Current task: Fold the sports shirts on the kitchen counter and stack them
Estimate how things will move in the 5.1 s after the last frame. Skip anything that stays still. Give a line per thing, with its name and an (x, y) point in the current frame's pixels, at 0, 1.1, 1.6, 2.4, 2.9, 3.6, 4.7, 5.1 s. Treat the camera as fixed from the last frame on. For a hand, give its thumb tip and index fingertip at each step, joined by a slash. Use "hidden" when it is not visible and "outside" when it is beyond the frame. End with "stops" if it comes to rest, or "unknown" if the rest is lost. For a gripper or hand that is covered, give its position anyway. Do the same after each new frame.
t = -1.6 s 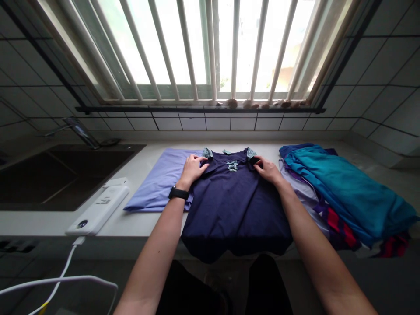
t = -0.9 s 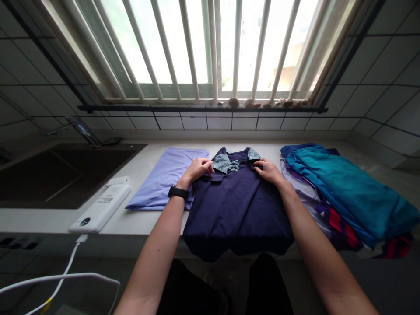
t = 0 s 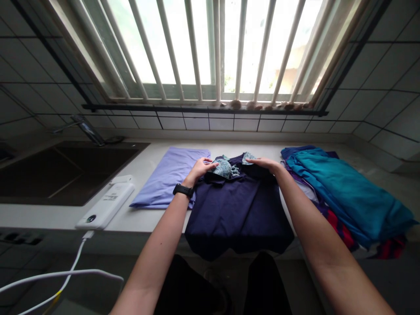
navy shirt with patterned collar: (238, 205) (242, 200) (243, 217) (240, 202) (244, 193) (249, 195) (239, 194) (240, 201)
left hand: (220, 166)/(213, 163) (218, 154)/(218, 151) (200, 241)/(214, 239) (217, 192)/(218, 187) (218, 218)/(219, 201) (176, 201)/(182, 197) (224, 220)/(231, 203) (204, 232)/(216, 222)
right hand: (245, 163)/(251, 166) (260, 153)/(264, 153) (297, 243)/(285, 240) (251, 188)/(245, 178) (243, 201)/(234, 191) (219, 227)/(215, 210) (259, 210)/(254, 197) (254, 242)/(249, 216)

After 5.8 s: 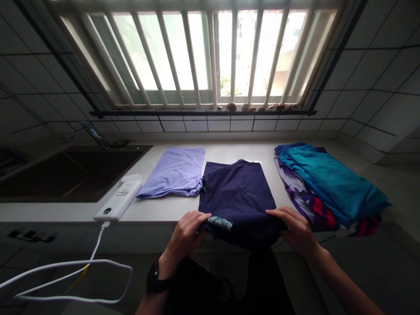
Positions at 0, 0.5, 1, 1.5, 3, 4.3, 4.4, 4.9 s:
navy shirt with patterned collar: (239, 200) (240, 193) (239, 191) (235, 184) (230, 179) (253, 179) stops
lavender shirt: (175, 172) (175, 172) (175, 172) (175, 172) (175, 172) (195, 191) (197, 194) (195, 177)
left hand: (204, 224)/(212, 215) (209, 189)/(210, 184) (207, 185)/(206, 183) (227, 186)/(228, 177) (213, 175)/(211, 168) (202, 229)/(205, 208) (185, 233)/(196, 210) (171, 166)/(172, 157)
right hand: (281, 221)/(262, 212) (274, 196)/(265, 203) (268, 201)/(268, 205) (244, 183)/(240, 172) (248, 170)/(247, 160) (222, 228)/(207, 206) (226, 225)/(211, 214) (221, 162)/(214, 155)

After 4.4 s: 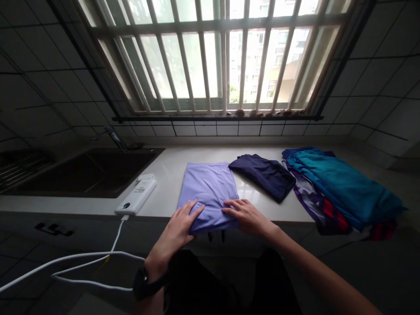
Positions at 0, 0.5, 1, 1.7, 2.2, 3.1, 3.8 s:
navy shirt with patterned collar: (264, 174) (264, 174) (264, 174) (264, 172) (264, 174) (200, 163) (198, 164)
lavender shirt: (209, 192) (207, 176) (208, 182) (195, 183) (196, 170) hidden hidden
left hand: (196, 230)/(207, 209) (185, 165)/(186, 157) (198, 193)/(192, 191) (210, 194)/(212, 186) (215, 177)/(215, 173) (185, 151)/(177, 145) (199, 172)/(197, 165)
right hand: (236, 224)/(222, 212) (231, 163)/(225, 156) (216, 197)/(213, 186) (241, 173)/(236, 166) (268, 164)/(277, 167) (216, 161)/(221, 150) (201, 175)/(201, 167)

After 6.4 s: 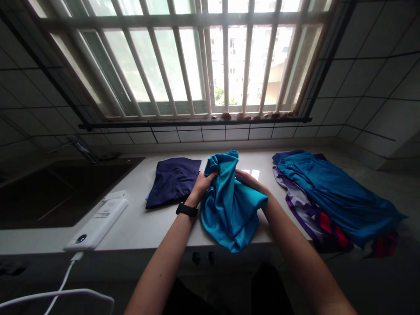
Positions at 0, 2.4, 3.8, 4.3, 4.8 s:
left hand: (219, 171)/(216, 172) (195, 168)/(208, 173) (195, 167)/(194, 168) (157, 199)/(138, 204) (185, 180)/(180, 184)
right hand: (230, 168)/(223, 174) (266, 156)/(265, 162) (263, 159)/(268, 161) (297, 128)/(302, 142) (270, 168)/(278, 172)

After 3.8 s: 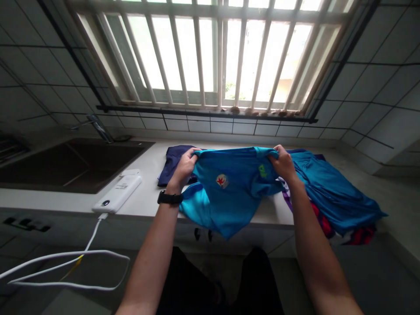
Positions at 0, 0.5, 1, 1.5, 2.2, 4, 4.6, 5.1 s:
turquoise sports shirt with logos: (230, 188) (236, 180) (232, 188) (228, 189) (227, 206) (243, 211) (234, 202) (229, 201)
left hand: (204, 153)/(203, 154) (176, 172)/(161, 174) (194, 164)/(189, 167) (201, 163)/(199, 155) (206, 196)/(200, 187) (197, 186)/(193, 190) (212, 176)/(210, 174) (191, 167)/(188, 168)
right hand: (265, 152)/(270, 155) (298, 125)/(301, 139) (271, 160)/(277, 165) (257, 166)/(258, 160) (239, 185)/(249, 185) (297, 145)/(285, 154) (243, 180)/(245, 172) (240, 170)/(241, 164)

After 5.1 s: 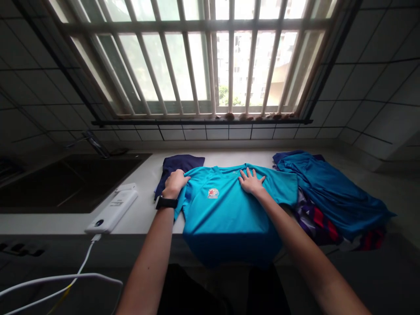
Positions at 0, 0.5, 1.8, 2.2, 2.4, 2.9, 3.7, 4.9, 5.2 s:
left hand: (189, 177)/(186, 178) (185, 173)/(183, 170) (182, 173)/(177, 170) (182, 173)/(177, 170) (182, 172)/(178, 170) (182, 173)/(179, 170) (205, 188)/(210, 177) (204, 188)/(195, 174) (200, 191)/(200, 193)
right hand: (239, 176)/(240, 170) (229, 177)/(232, 171) (280, 176)/(279, 168) unknown

